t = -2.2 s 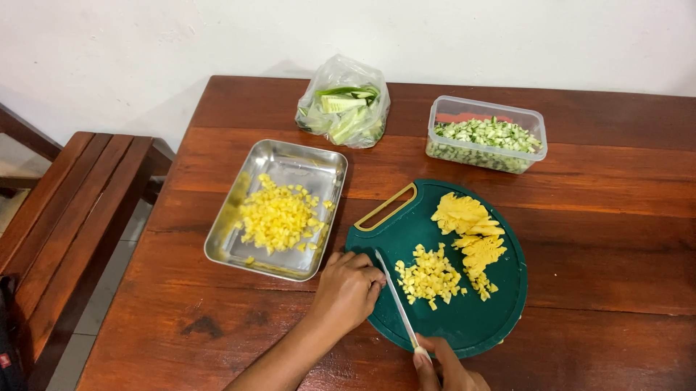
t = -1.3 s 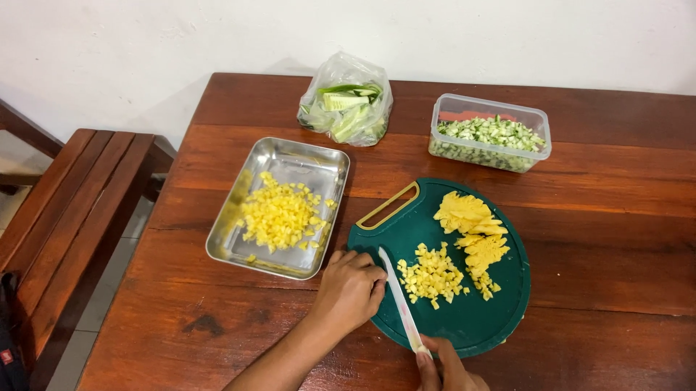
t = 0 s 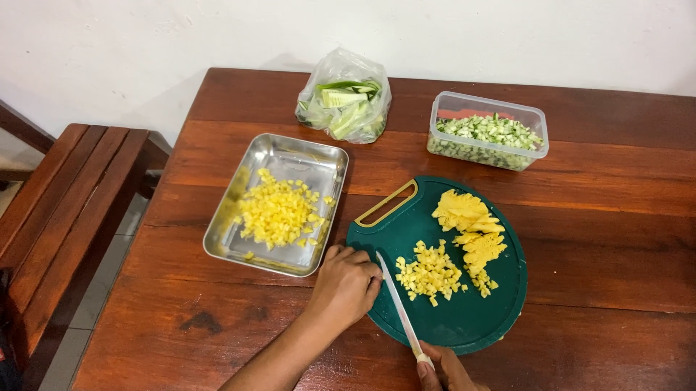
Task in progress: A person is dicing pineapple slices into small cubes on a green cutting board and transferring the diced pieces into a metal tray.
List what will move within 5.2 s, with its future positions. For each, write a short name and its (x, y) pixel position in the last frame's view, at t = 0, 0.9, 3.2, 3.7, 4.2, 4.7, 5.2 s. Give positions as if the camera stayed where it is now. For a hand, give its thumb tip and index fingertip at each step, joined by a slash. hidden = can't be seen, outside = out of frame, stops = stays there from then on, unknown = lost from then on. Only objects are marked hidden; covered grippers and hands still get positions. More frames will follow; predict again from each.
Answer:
white floral kitchen knife: (406, 321) (404, 320) hidden (451, 335) (475, 330) (515, 312) (513, 308)
left hand: (377, 278)/(377, 282) (375, 279)/(376, 281) (401, 281)/(418, 261) (413, 305)/(444, 303) (402, 291)/(411, 272) (408, 285)/(411, 272) (451, 251)/(460, 239)

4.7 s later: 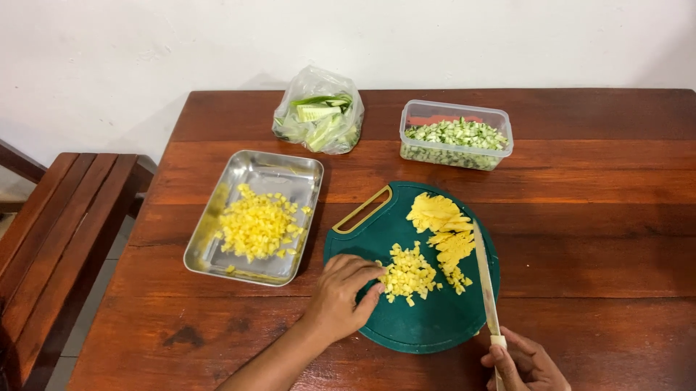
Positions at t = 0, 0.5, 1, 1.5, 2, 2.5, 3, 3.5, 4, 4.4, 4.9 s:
white floral kitchen knife: (489, 304) (486, 300) (485, 298) (485, 296) (486, 298) (487, 297) (486, 297) (485, 298) (485, 297) (487, 299) (396, 324)
small pineapple slice: (439, 238) (440, 238) (433, 228) (366, 300) (368, 302) (362, 298) (365, 299) (369, 300) (368, 296) (370, 299) (364, 295)
left hand: (380, 284)/(383, 272) (424, 249)/(432, 237) (430, 230)/(433, 227) (361, 287)/(363, 286) (365, 290)/(352, 298) (347, 281)/(353, 291) (352, 286)/(365, 282) (360, 292)/(372, 285) (360, 292)/(376, 272) (359, 296)/(369, 293) (356, 290)/(360, 291)
right hand: (491, 339)/(501, 326) (489, 338)/(495, 325) (489, 338)/(493, 324) (489, 335)/(493, 324) (488, 335)/(499, 322) (489, 335)/(497, 323) (489, 336)/(499, 323) (489, 335)/(499, 321) (488, 334)/(498, 321) (486, 338)/(496, 320) (410, 360)/(413, 334)

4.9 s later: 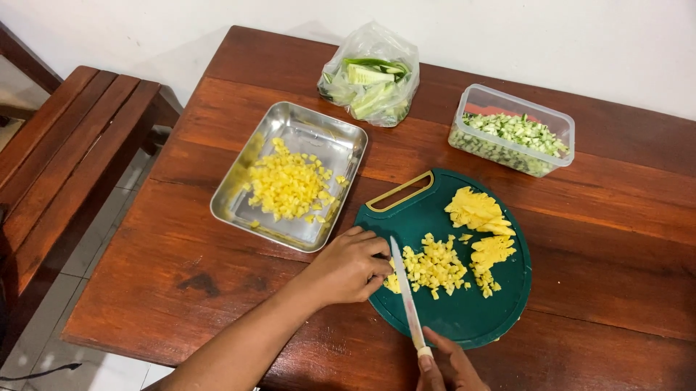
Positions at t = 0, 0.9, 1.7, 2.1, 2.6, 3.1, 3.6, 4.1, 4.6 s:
white floral kitchen knife: (412, 315) (410, 327) (401, 294) (406, 310) (413, 317) (412, 300) (457, 295) (449, 296) (449, 297)
small pineapple slice: (391, 281) (391, 284) (390, 283) (391, 284) (391, 283) (388, 281) (389, 256) stops
left hand: (383, 275)/(388, 276) (384, 275)/(384, 280) (383, 274)/(383, 278) (383, 275)/(383, 279) (381, 275)/(381, 278) (394, 295)/(381, 272) (373, 259)/(389, 248) (388, 270)/(395, 263) (396, 285)/(392, 281)
right hand: (422, 353)/(428, 329) (421, 361)/(419, 343) (407, 318)/(400, 309) (416, 338)/(407, 329) (425, 345)/(419, 336) (427, 320)/(415, 311) (468, 333)/(461, 314) (460, 334)/(454, 316) (460, 331)/(453, 313)

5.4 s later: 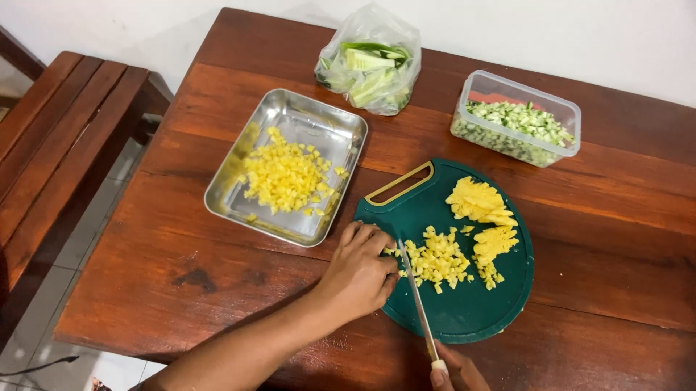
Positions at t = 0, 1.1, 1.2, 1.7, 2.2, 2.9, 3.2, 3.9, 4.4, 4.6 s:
white floral kitchen knife: (422, 318) (415, 316) (414, 314) (426, 336) (423, 316) (424, 343) (418, 321) (432, 315) (428, 316) (409, 322)
small pineapple slice: (393, 252) (393, 244) (392, 244) (391, 247) (391, 248) (391, 250) (385, 254) (389, 254) (397, 241) (389, 224)
left hand: (395, 275)/(391, 274) (398, 278)/(392, 273) (397, 278)/(392, 273) (400, 281)/(397, 272) (399, 289)/(394, 281) (381, 255)/(382, 246) (371, 263)/(379, 250) (380, 257)/(383, 249) (389, 244)/(397, 225) (382, 229)/(385, 207)
right hand: (430, 356)/(430, 341) (425, 352)/(420, 339) (424, 347)/(417, 335) (431, 385)/(434, 358) (433, 348)/(429, 336) (434, 377)/(438, 355) (428, 361)/(430, 338) (438, 356)/(441, 342) (433, 354)/(437, 340) (417, 363)/(418, 343)

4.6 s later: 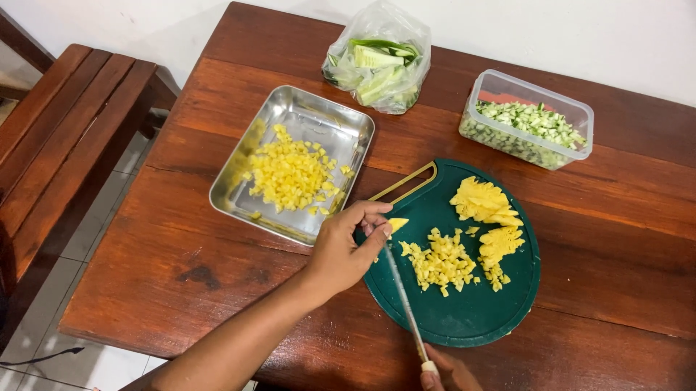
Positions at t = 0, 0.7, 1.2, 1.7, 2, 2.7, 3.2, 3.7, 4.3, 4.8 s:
white floral kitchen knife: (412, 323) (431, 317) (419, 312) (415, 312) (412, 312) (401, 293) (438, 307) (434, 310) (425, 313) (421, 315)
small pineapple slice: (396, 225) (399, 261) (400, 259) (398, 261) (398, 261) (383, 237) (391, 242) (392, 242) hidden hidden
left hand: (388, 230)/(392, 208) (394, 261)/(405, 247) (398, 266)/(398, 267) (394, 262)/(393, 274) (394, 263)/(397, 272) (382, 252)/(378, 265) (379, 254)/(386, 246) (397, 255)/(385, 239) (397, 257)/(396, 255) (396, 258)/(395, 255)
right hand: (419, 364)/(420, 344) (437, 356)/(439, 339) (427, 346)/(431, 328) (419, 349)/(428, 318) (417, 350)/(423, 320) (413, 319)/(411, 297) (450, 346)/(460, 316) (445, 347)/(454, 322) (433, 358)/(442, 324) (430, 352)/(434, 328)

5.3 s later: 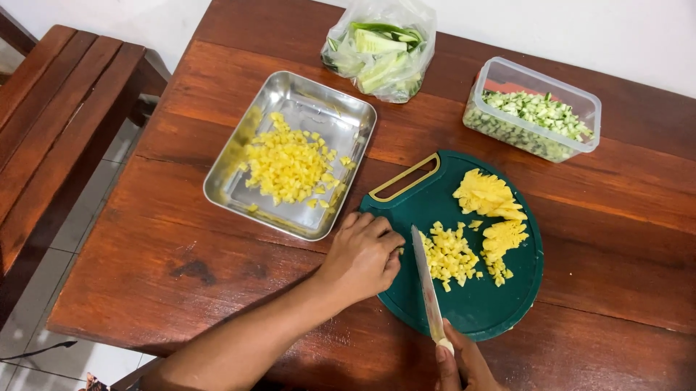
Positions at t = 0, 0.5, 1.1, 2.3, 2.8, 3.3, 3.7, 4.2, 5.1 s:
white floral kitchen knife: (433, 308) (431, 308) (419, 309) (420, 307) (411, 288) (431, 308) (423, 309) (411, 292) (424, 312)
left hand: (394, 255)/(400, 244) (385, 255)/(389, 248) (386, 256)/(390, 251) (389, 253)/(393, 253) (387, 254)/(388, 258) (392, 260)/(388, 258) (392, 256)/(394, 253) (391, 258)/(390, 260) (399, 254)/(398, 242)
right hand: (436, 350)/(447, 320) (434, 349)/(441, 325) (426, 352)/(432, 323) (427, 348)/(434, 319) (417, 326)/(422, 302) (440, 341)/(442, 323) (429, 355)/(440, 322) (417, 329)/(420, 307) (434, 349)/(441, 327)

